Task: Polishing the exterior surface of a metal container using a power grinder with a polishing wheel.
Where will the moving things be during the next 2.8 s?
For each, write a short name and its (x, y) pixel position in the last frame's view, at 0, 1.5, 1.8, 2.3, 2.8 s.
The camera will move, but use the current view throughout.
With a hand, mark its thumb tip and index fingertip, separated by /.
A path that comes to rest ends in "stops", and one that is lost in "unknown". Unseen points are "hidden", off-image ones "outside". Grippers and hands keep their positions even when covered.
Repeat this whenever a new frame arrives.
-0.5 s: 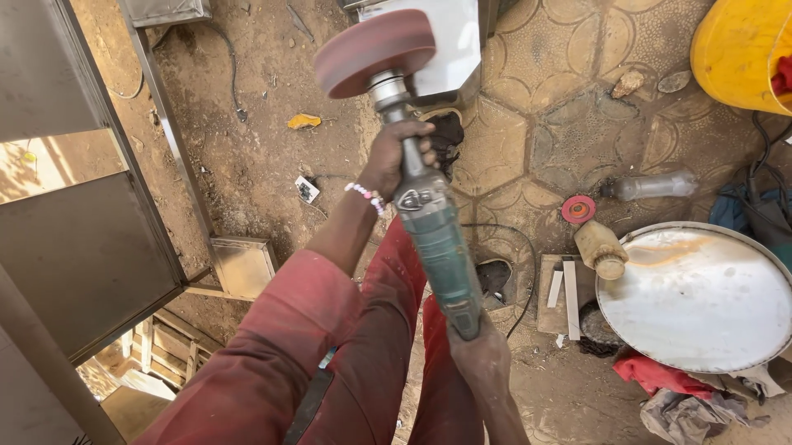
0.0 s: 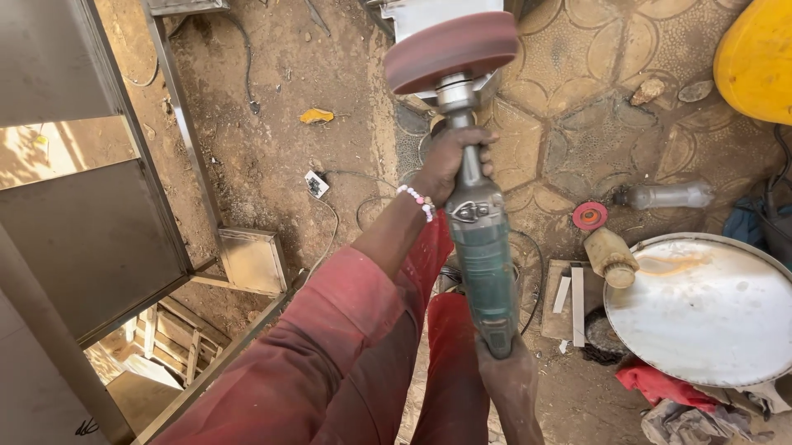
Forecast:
green power grinder with red polishing wheel: (474, 204) (499, 223) (519, 214) (459, 194) (464, 198)
left hand: (494, 136)/(488, 136) (514, 157)/(507, 157) (544, 144)/(536, 148) (479, 127)/(468, 125) (483, 126)/(478, 125)
right hand: (474, 337)/(487, 337) (502, 355)/(519, 362) (503, 352)/(519, 351) (474, 330)/(489, 327) (476, 331)/(492, 328)

